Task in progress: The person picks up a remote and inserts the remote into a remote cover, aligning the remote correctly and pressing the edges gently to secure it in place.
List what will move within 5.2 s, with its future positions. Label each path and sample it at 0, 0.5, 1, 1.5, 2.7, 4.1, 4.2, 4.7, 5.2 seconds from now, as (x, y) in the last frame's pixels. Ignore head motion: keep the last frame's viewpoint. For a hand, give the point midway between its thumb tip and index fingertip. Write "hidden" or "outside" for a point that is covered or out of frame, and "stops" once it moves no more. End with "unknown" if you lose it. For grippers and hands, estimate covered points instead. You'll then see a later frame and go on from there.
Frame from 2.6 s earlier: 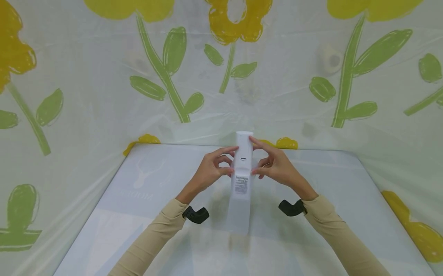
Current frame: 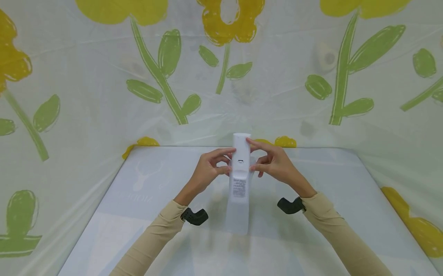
left hand: (232, 160) (231, 160) (230, 160) (230, 160) (233, 163) (238, 165) (238, 166) (236, 168) (231, 169)

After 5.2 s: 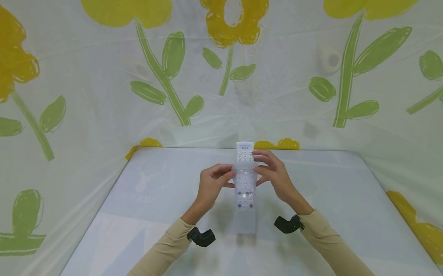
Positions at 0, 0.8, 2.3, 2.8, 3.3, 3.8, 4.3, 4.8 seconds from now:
white remote control: (245, 176) (246, 184) (244, 188) (246, 186) (249, 184) (243, 186) (245, 192) (243, 191)
translucent remote cover: (246, 198) (244, 204) (246, 208) (250, 206) (253, 203) (245, 204) (245, 210) (242, 208)
right hand: (252, 159) (252, 161) (249, 177) (252, 174) stops

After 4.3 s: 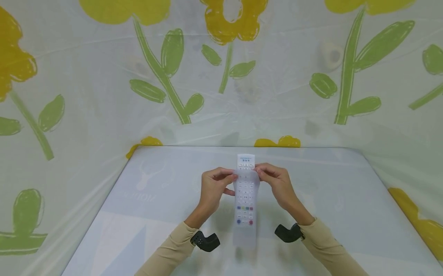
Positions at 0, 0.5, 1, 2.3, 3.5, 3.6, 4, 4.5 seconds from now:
right hand: (254, 171) (252, 171) (253, 178) (256, 174) (254, 178) (254, 179) stops

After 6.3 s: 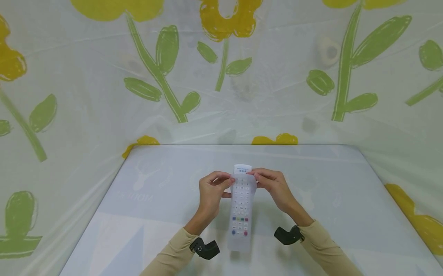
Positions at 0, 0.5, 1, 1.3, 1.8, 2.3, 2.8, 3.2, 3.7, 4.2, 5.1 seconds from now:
white remote control: (241, 200) (240, 196) (243, 191) (243, 190) (244, 190) stops
translucent remote cover: (241, 212) (239, 206) (241, 201) (242, 199) (245, 200) (246, 199) (243, 199) (246, 199) stops
left hand: (232, 178) (230, 174) (236, 178) (239, 178) (241, 177) (239, 175) (235, 170) (235, 169) (232, 170) (235, 174) (234, 179)
right hand: (250, 175) (246, 176) (249, 171) (250, 170) (248, 171) (246, 171) (248, 168) stops

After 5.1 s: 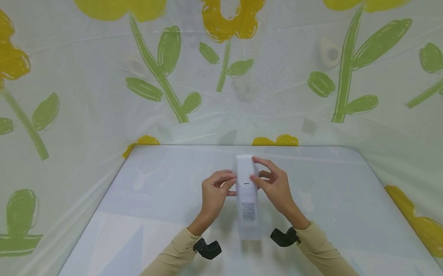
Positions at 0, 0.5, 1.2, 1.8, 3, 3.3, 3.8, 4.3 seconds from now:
white remote control: (247, 189) (247, 190) (245, 191) (241, 195) (239, 198) (244, 199) (246, 197) (247, 200)
translucent remote cover: (248, 201) (248, 202) (246, 203) (241, 207) (238, 209) (244, 210) (246, 210) (248, 212)
right hand: (251, 168) (251, 170) (253, 177) (252, 182) (249, 180) (248, 173) stops

